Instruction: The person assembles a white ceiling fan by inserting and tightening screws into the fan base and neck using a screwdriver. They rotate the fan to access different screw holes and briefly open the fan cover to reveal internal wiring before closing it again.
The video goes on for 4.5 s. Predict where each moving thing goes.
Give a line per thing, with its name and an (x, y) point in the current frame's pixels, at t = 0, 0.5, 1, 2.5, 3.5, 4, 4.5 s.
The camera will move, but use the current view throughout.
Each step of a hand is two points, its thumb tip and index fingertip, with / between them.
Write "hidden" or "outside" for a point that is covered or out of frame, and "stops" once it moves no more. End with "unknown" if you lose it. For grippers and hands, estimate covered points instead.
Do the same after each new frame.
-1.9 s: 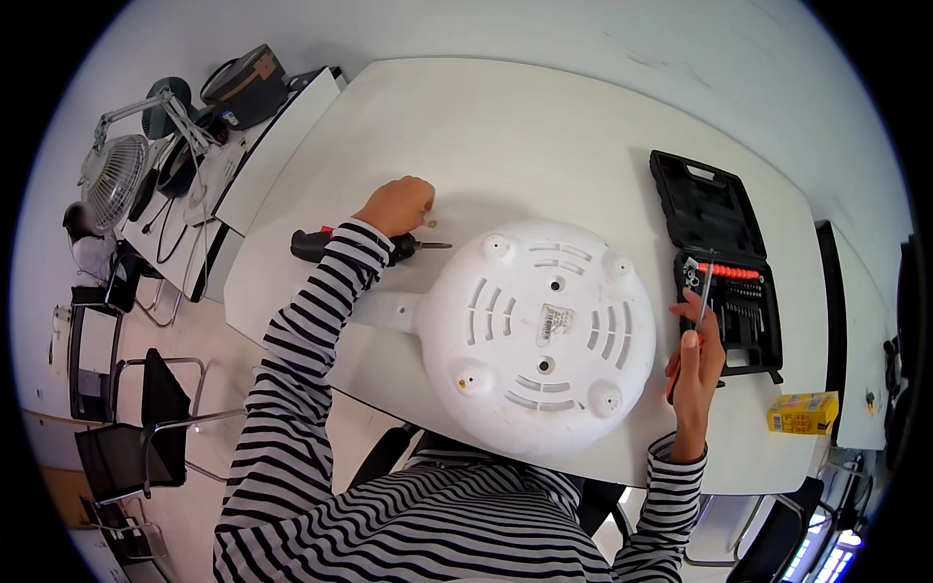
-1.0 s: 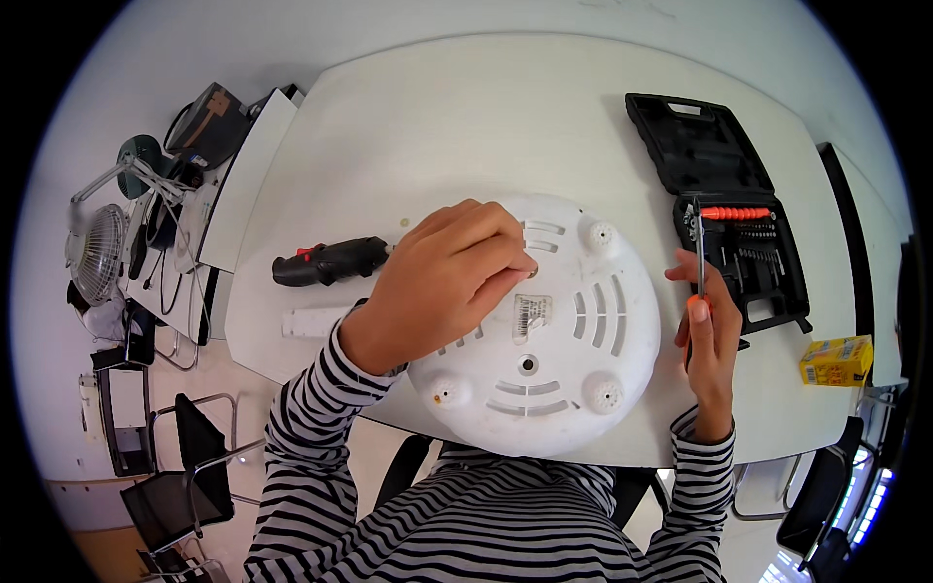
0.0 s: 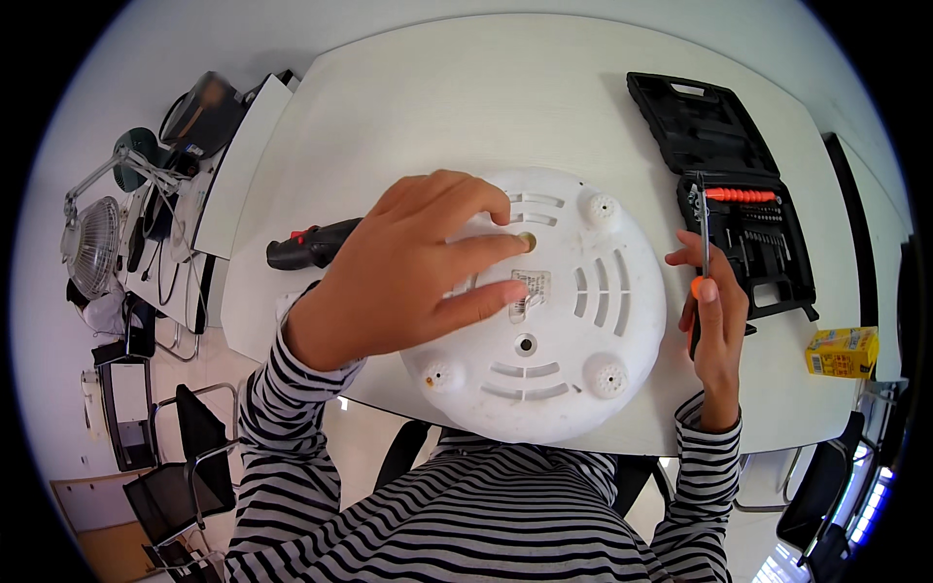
left hand: (498, 285)/(515, 251) (506, 287)/(520, 245) (510, 288)/(516, 252) (400, 207)/(401, 193) (505, 356)/(525, 338) (505, 402)/(542, 364) (495, 412)/(505, 339)

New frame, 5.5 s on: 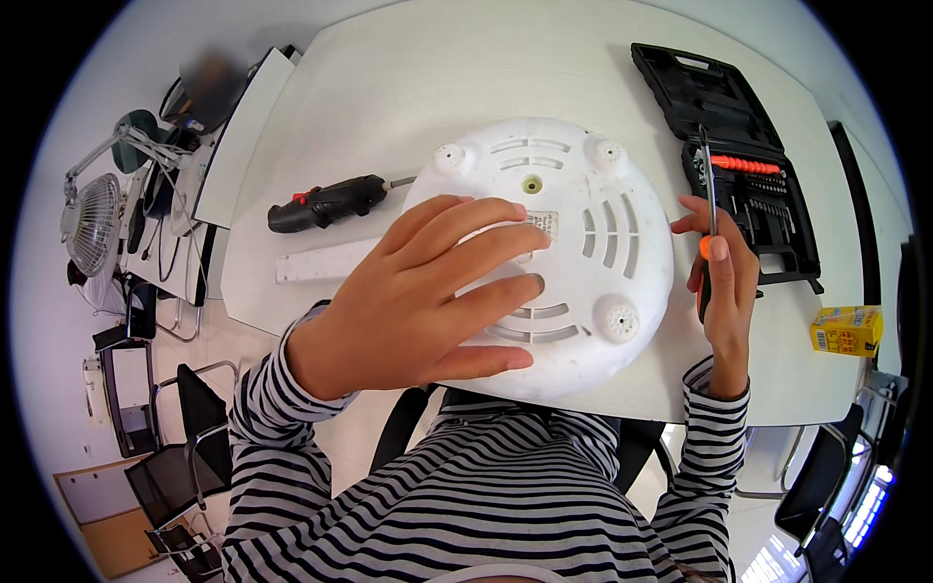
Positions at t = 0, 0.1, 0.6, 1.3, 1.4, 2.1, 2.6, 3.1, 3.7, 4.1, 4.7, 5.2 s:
orange and black screwdriver: (710, 245) (711, 245) (714, 241) (715, 234) (717, 233) (770, 325) (824, 229) (856, 271) (873, 292) (873, 290) (875, 294) (878, 297)
left hand: (518, 364)/(523, 293) (507, 364)/(511, 296) (483, 347)/(512, 290) (474, 322)/(514, 286) (467, 327)/(508, 288) (445, 409)/(408, 346) (709, 414)/(734, 403) (721, 258)/(723, 247) (762, 301)/(773, 285) stops
right hand: (717, 228)/(688, 199) (718, 229)/(688, 200) (718, 226)/(691, 200) (715, 223)/(696, 200) (716, 223)/(697, 200) (759, 350)/(781, 278) (824, 249)/(836, 207) (864, 288)/(864, 256) (885, 303)/(878, 264) (885, 299)/(877, 262) (887, 305)/(880, 266) (888, 307)/(880, 269)

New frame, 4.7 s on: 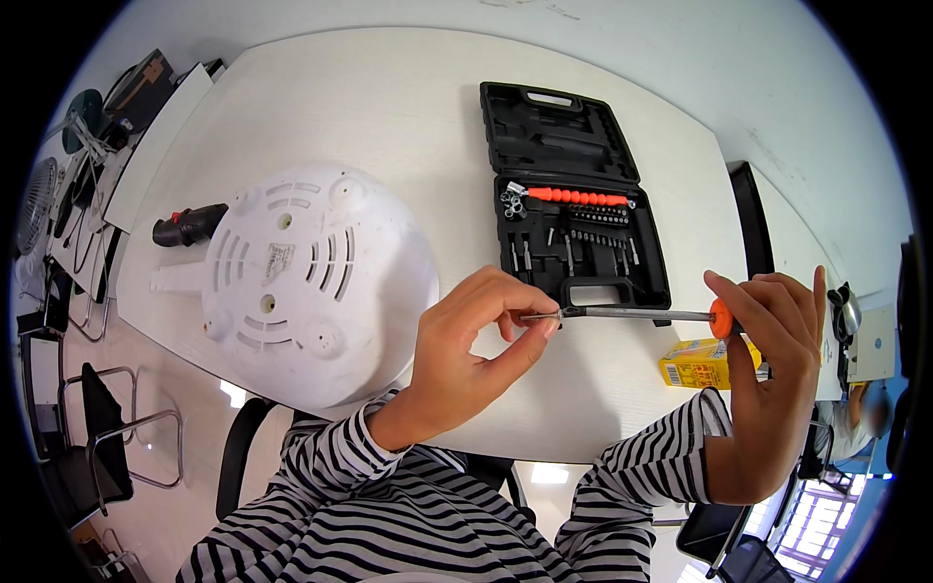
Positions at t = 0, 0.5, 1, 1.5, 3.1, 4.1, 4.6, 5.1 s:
orange and black screwdriver: (719, 318) (722, 321) (720, 321) (727, 324) (270, 336) hidden hidden hidden
left hand: (540, 324)/(547, 309) (539, 328)/(542, 309) (545, 328)/(547, 315) (528, 372)/(510, 265) (282, 303)/(257, 255) (168, 305)/(141, 294) (195, 308)/(155, 292) (195, 312)/(154, 292)

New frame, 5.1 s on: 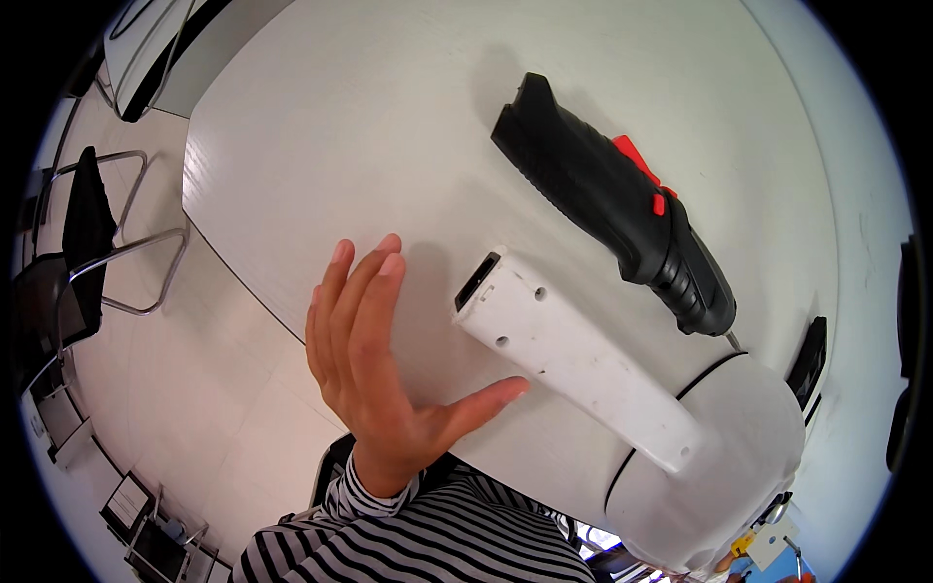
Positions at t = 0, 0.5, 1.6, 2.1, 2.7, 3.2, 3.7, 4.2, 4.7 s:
white round appliance body with long handle: (700, 455) (700, 455) (700, 455) (700, 455) (700, 455) (716, 438) (748, 409) (737, 435) (724, 464)
orange and black screwdriver: hidden (776, 560) (753, 525) (741, 544) outside (647, 529) (695, 550) outside outside
left hand: (519, 377)/(390, 256) (419, 306)/(346, 215) outside outside (500, 328)/(530, 248) (450, 370)/(441, 307) (540, 492)/(560, 471) (519, 513)/(539, 481) (516, 506)/(538, 476)

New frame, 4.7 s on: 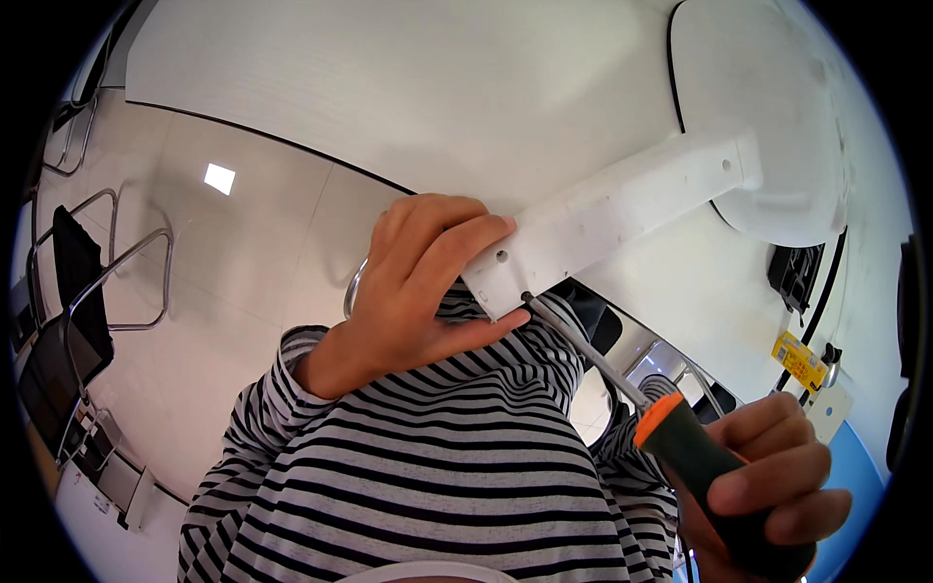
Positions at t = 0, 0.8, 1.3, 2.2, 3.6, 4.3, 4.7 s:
white round appliance body with long handle: (749, 128) (828, 180) (797, 150) (799, 165) (802, 169) hidden hidden
orange and black screwdriver: (665, 424) (675, 428) (670, 430) (673, 411) (625, 456) (765, 490) outside
left hand: (507, 307)/(503, 221) (604, 377)/(613, 334) (505, 297)/(524, 215) (506, 292)/(524, 215) (520, 303)/(481, 211) (779, 439)/(831, 312) (573, 323)/(611, 187)
right hand: outside/(797, 523) (687, 533)/(818, 516) outside/(806, 470) (652, 535)/(797, 455) (655, 501)/(736, 517) outside/(771, 582) outside

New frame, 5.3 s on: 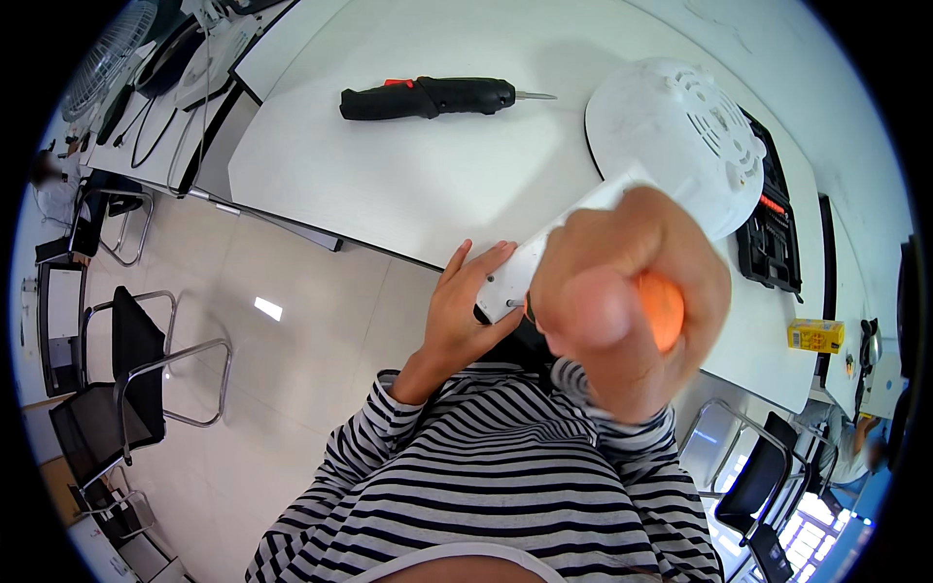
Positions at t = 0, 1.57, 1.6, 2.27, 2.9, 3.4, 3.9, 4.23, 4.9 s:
white round appliance body with long handle: (672, 147) (619, 148) (623, 147) (644, 158) (652, 158) (630, 161) (630, 161) (630, 161) (678, 144)
orange and black screwdriver: (649, 310) (506, 315) (511, 316) (531, 333) (552, 337) (551, 327) (518, 344) (626, 302) (618, 280)
left hand: (519, 307)/(508, 247) (528, 300)/(514, 247) (528, 301)/(515, 247) (533, 311)/(518, 247) (523, 307)/(513, 246) (544, 331)/(525, 247) (571, 365)/(554, 316) (545, 313)/(532, 236) (519, 309)/(515, 247)
right hand: (534, 335)/(578, 347) (636, 411)/(552, 222) (633, 421)/(556, 233) (652, 480)/(609, 295) (621, 492)/(671, 307) (656, 481)/(574, 328) (558, 487)/(567, 415) (571, 390)/(575, 315) (692, 325)/(675, 236)

